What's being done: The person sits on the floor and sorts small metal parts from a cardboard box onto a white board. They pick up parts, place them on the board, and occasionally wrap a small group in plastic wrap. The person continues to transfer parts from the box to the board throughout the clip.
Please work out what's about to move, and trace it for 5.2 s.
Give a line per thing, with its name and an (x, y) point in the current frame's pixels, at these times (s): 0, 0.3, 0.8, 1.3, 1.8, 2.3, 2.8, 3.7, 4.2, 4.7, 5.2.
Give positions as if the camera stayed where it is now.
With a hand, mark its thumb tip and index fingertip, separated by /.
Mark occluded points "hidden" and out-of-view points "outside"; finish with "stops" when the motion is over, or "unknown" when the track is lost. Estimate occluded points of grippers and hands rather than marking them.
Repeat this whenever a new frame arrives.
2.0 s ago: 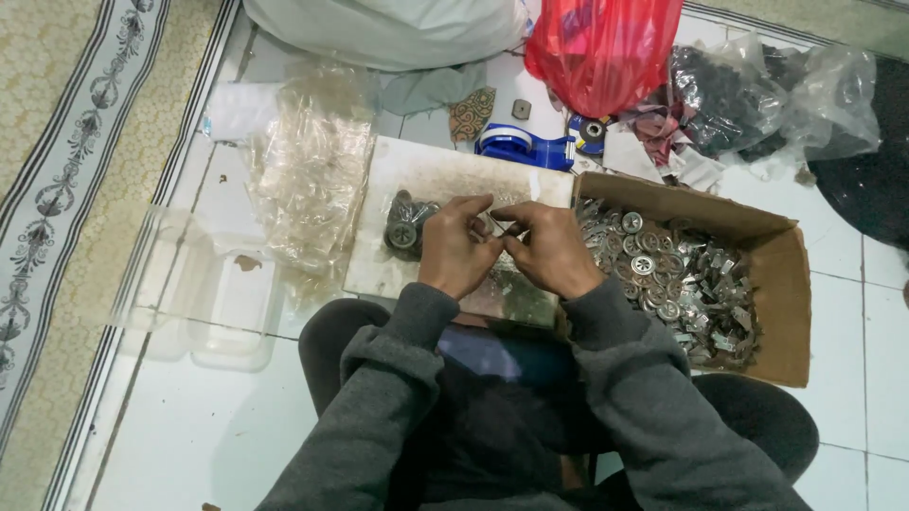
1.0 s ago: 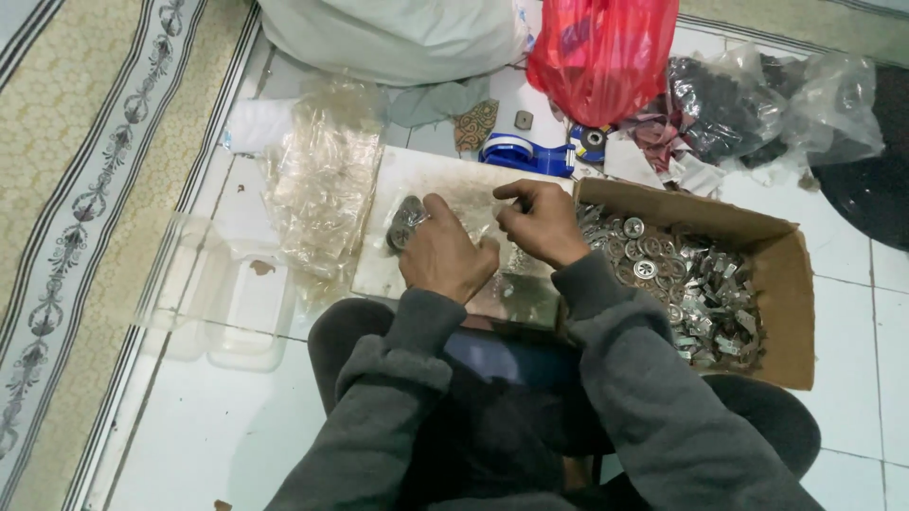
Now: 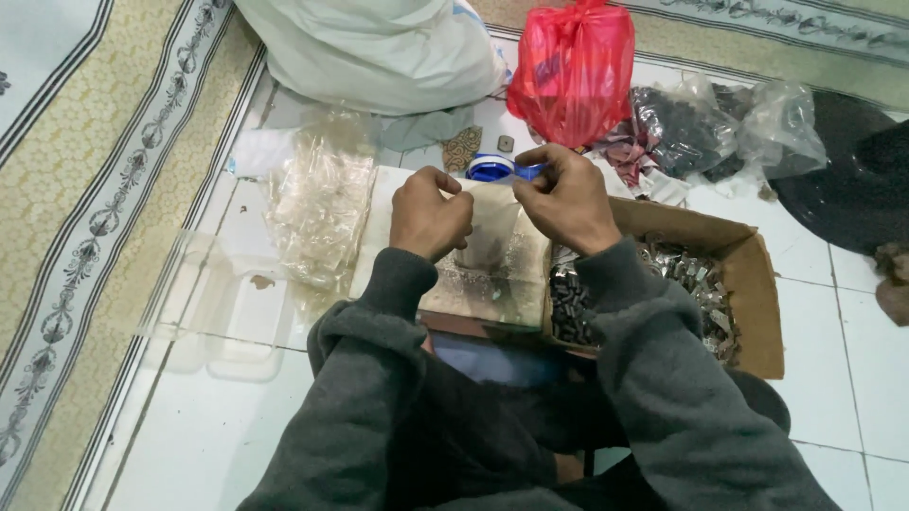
left hand: (460, 202)/(458, 194) (465, 195)/(466, 176) (480, 236)/(472, 224) (487, 232)/(468, 235) (508, 257)/(494, 233) (502, 247)/(496, 239) (483, 218)/(488, 214) (480, 253)/(480, 242) (477, 247)/(477, 265) (474, 290)/(488, 278) (478, 288)/(482, 279)
right hand: (514, 187)/(516, 166) (497, 230)/(493, 203) (502, 196)/(501, 189) (505, 184)/(500, 182) (501, 184)/(498, 182) (536, 211)/(557, 133) (534, 267)/(514, 204) (509, 266)/(514, 259) (497, 263)/(499, 270) (497, 297)/(502, 283) (503, 290)/(498, 281)

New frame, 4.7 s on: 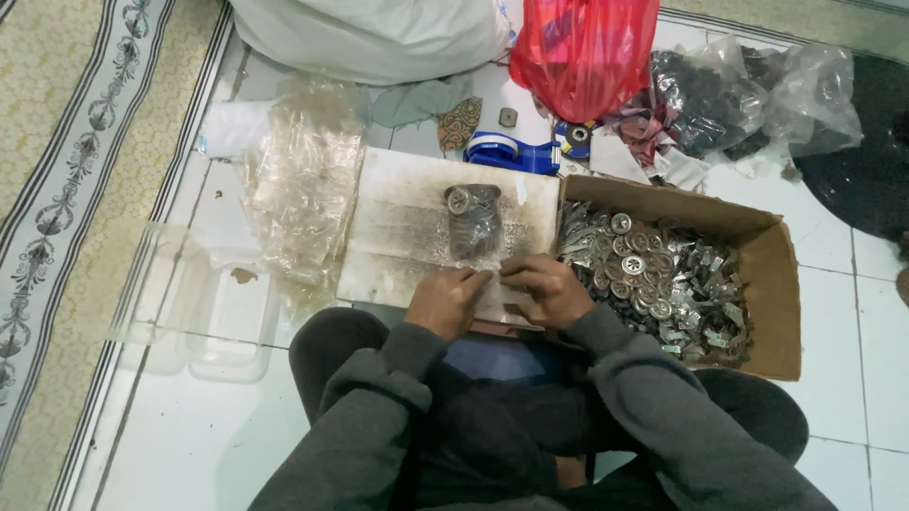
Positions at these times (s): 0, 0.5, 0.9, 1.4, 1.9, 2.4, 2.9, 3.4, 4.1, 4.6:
left hand: (473, 290)/(489, 277) (477, 287)/(482, 277) (473, 267)/(469, 283) (458, 271)/(447, 277) (451, 272)/(448, 277) (468, 285)/(476, 275) (461, 272)/(467, 267) (467, 240)/(464, 247) (466, 257)/(451, 230) (457, 240)/(444, 237)
right hand: (498, 300)/(503, 284) (505, 291)/(499, 281) (504, 272)/(504, 267) (502, 278)/(514, 248) (491, 296)/(474, 276) (494, 286)/(484, 273) (507, 269)/(496, 268) (500, 259)/(501, 231) (493, 252)/(497, 229) (503, 245)/(508, 233)

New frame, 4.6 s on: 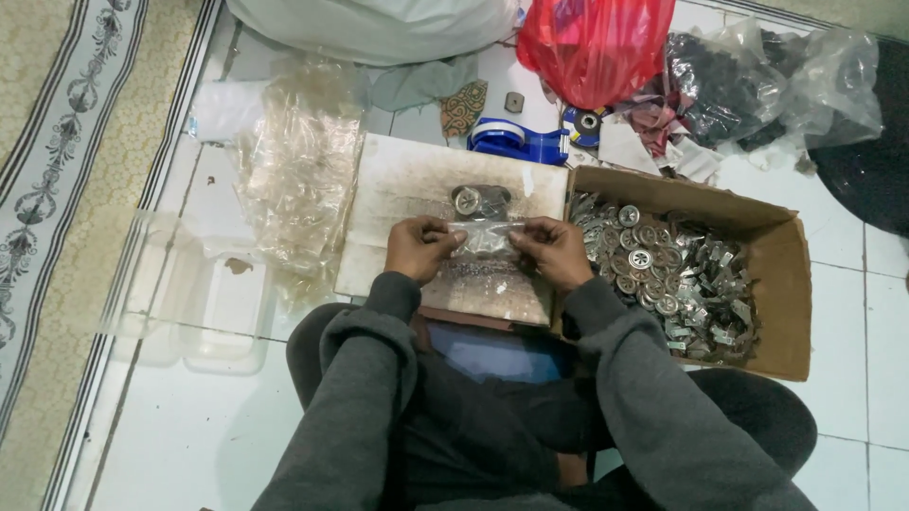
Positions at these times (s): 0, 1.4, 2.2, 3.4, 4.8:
clear plastic bag of metal parts: (483, 217) (483, 217) (487, 223) (488, 227) (497, 194)
left hand: (463, 233)/(449, 230) (462, 225)/(457, 225) (470, 237)/(458, 205) (467, 250)/(460, 227) (505, 150)/(506, 106)
right hand: (511, 240)/(516, 227) (506, 233)/(514, 223) (506, 250)/(511, 188) (527, 258)/(518, 226) (564, 151)/(563, 119)

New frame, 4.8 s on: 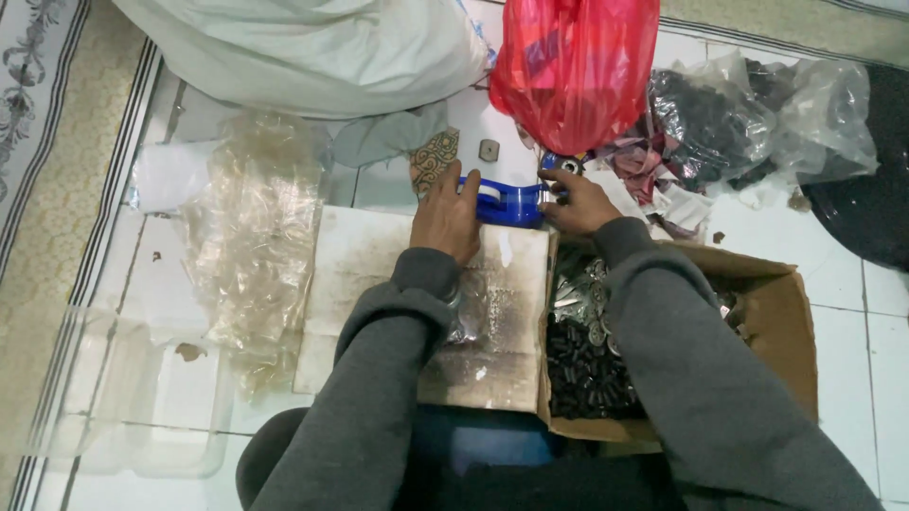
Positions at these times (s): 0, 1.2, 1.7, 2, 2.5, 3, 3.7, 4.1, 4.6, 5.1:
blue tape dispenser: (500, 203) (479, 198) (477, 198) (478, 198) (483, 198) (475, 193) (480, 196) (479, 199) (474, 208) (474, 208)
strip of clear tape: hidden hidden hidden hidden (516, 182) (531, 198) (533, 206) (549, 199) (511, 253) (519, 308)
left hand: (478, 216)/(476, 170) (434, 188)/(451, 174) (449, 202)/(456, 167) (448, 204)/(456, 170) (471, 205)/(467, 170) (537, 223)/(517, 193) (544, 237)/(522, 198) (522, 217)/(513, 181) (509, 255)/(508, 247) (525, 317)/(513, 316)
right hand: (542, 207)/(539, 173) (521, 202)/(522, 173) (507, 185)/(500, 179) (497, 189)/(501, 195) (526, 189)/(531, 191) (534, 199)/(538, 207) (532, 208)/(537, 212) (562, 208)/(560, 190) (527, 280)/(518, 261) (518, 327)/(511, 303)

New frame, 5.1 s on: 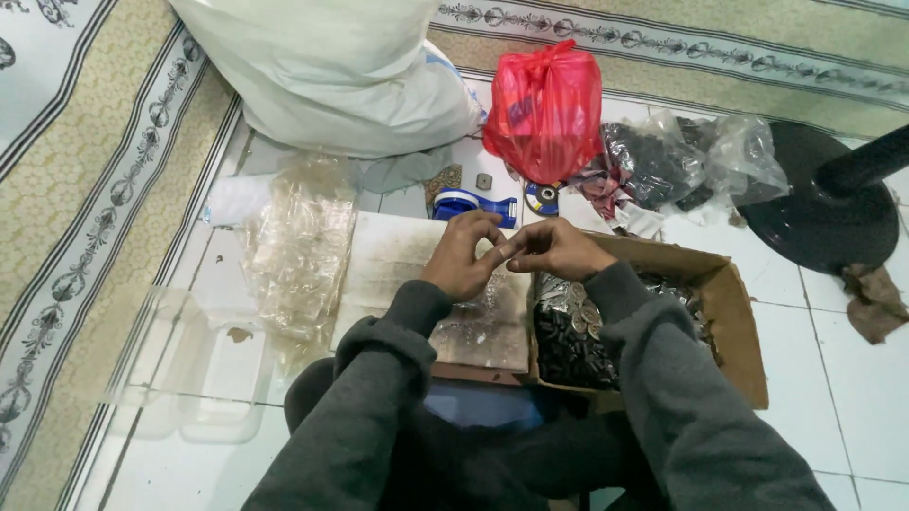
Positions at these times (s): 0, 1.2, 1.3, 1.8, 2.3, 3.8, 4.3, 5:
clear plastic bag of metal parts: (480, 299) (464, 286) (466, 286) (464, 290) (479, 248) (479, 282) stops
left hand: (510, 248)/(502, 251) (445, 257)/(429, 246) (454, 256)/(433, 249) (449, 262)/(443, 263) (457, 251)/(460, 247) (462, 289)/(452, 289) stops
right hand: (508, 272)/(503, 256) (485, 258)/(491, 247) (479, 262)/(489, 246) (486, 265)/(495, 246) (507, 244)/(519, 243) (508, 288)/(527, 278) (499, 275)/(507, 274) (489, 295)/(495, 287)

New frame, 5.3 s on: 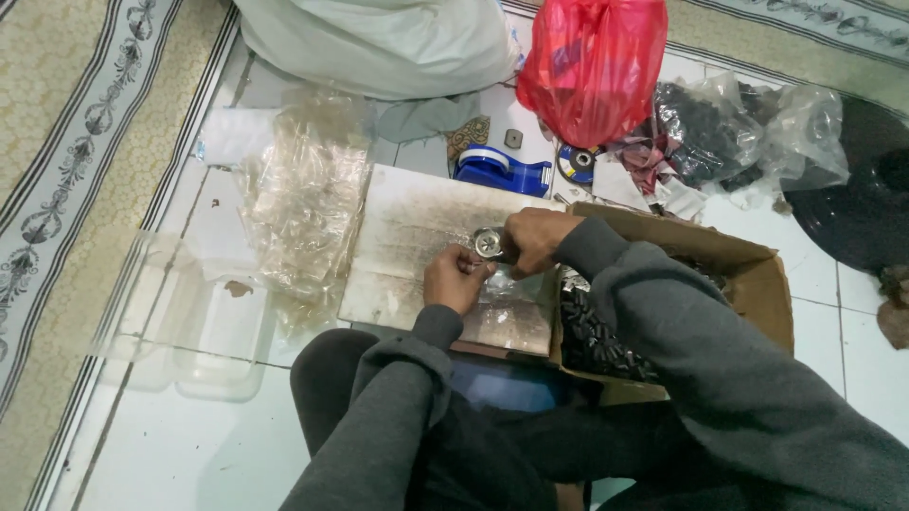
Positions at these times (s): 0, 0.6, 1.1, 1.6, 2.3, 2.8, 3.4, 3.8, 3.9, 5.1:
left hand: (488, 266)/(475, 264) (485, 268)/(475, 265) (492, 274)/(478, 268) (498, 276)/(475, 267) (481, 263)/(474, 261) (480, 263)/(474, 261) (481, 259)/(469, 259) (497, 275)/(470, 244) (496, 275)/(468, 243) (486, 231)/(497, 219)
right hand: (510, 278)/(515, 269) (510, 265)/(508, 258) (502, 262)/(506, 251) (510, 257)/(511, 246) (508, 246)/(512, 245) (501, 246)/(507, 244) (500, 249)/(510, 206) (498, 270)/(504, 211) (498, 271)/(504, 210) (507, 247)/(509, 221)

